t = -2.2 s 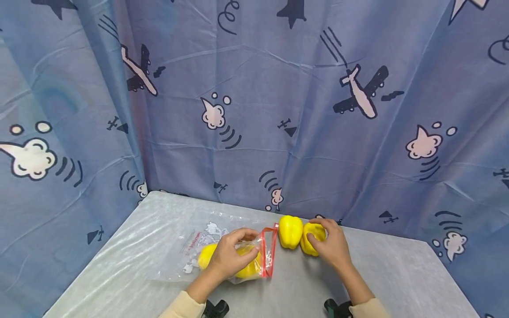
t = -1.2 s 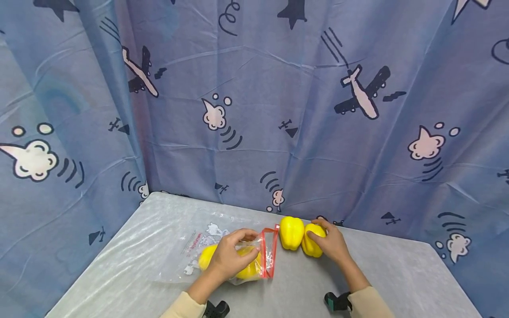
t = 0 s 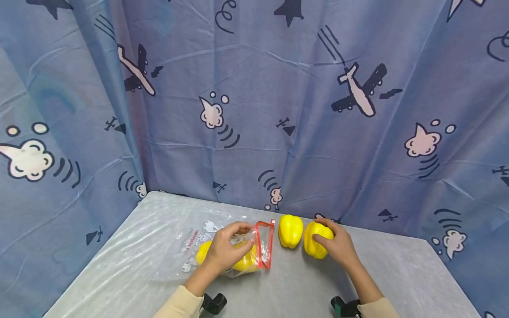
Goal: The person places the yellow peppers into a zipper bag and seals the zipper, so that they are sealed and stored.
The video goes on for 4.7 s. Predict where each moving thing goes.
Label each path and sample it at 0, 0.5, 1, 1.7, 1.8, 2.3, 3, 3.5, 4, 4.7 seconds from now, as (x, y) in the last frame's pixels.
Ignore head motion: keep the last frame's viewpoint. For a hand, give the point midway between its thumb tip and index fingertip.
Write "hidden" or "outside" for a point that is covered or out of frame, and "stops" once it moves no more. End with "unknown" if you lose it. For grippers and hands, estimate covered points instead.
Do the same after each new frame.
yellow bell pepper: (317, 239) (313, 243) (302, 248) (288, 250) (285, 250) (279, 251) (278, 253) (280, 255) (275, 257) (267, 255)
right hand: (321, 227) (318, 230) (308, 233) (297, 238) (295, 238) (292, 240) (291, 242) (296, 244) (293, 248) (284, 248)

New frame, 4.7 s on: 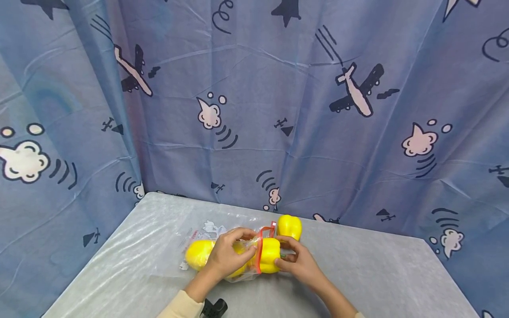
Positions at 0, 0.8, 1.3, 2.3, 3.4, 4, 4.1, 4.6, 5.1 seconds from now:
yellow bell pepper: (266, 255) (258, 254) (253, 253) (244, 248) stops
yellow bell pepper: (200, 254) (193, 253) (190, 253) (180, 252) stops
yellow bell pepper: (233, 261) (222, 255) (215, 251) (207, 251) stops
right hand: (282, 248) (277, 249) (274, 248) (265, 246) (293, 229) (293, 217) (293, 216) (293, 219) (296, 223)

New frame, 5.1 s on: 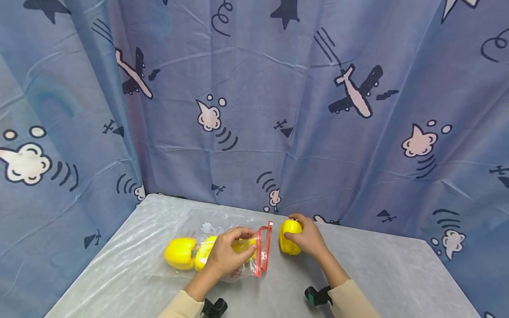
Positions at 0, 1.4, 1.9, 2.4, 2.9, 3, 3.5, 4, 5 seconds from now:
yellow bell pepper: (243, 247) (243, 247) (243, 247) (243, 247) (243, 247) (243, 247) (243, 247) (243, 240) (236, 229)
yellow bell pepper: (291, 237) (291, 253) (289, 252) (287, 251) (276, 255) (274, 255) (271, 256) (267, 256) (252, 254)
right hand: (296, 225) (298, 241) (295, 242) (293, 241) (285, 244) (283, 244) (285, 246) (280, 248) (265, 247)

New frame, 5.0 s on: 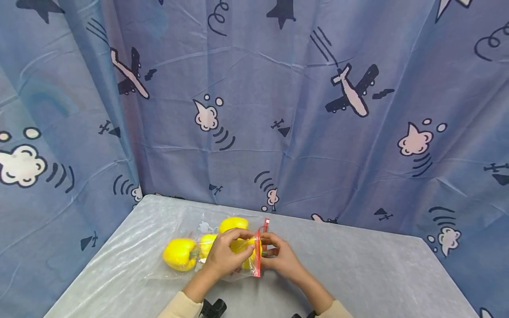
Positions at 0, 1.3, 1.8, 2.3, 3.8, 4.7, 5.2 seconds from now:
left hand: (263, 241) (263, 240) (263, 240) (262, 240) (267, 204) (268, 214) (270, 213)
right hand: (263, 246) (263, 249) (262, 246) (268, 245) (274, 219) (271, 218) (270, 216)

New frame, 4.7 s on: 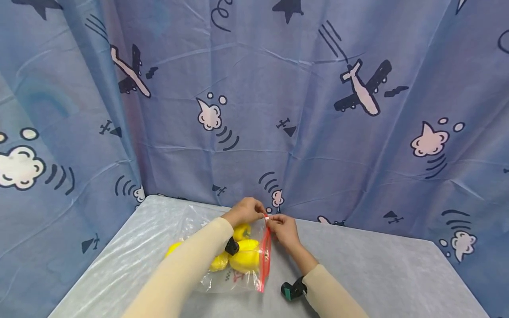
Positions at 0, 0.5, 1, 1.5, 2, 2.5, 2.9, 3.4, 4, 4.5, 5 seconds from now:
yellow bell pepper: (173, 249) (173, 249) (173, 249) (173, 249) (173, 249) (178, 256) (182, 262) (187, 270) (190, 267) stops
left hand: (273, 216) (275, 215) (275, 211) (275, 209) (274, 208) (271, 207) (274, 206) (275, 205) (275, 205) (275, 203) (270, 200)
right hand: (276, 220) (275, 218) (275, 218) (275, 228) (275, 241) (275, 250) (273, 249) (277, 247) (276, 250) (274, 248) (275, 256)

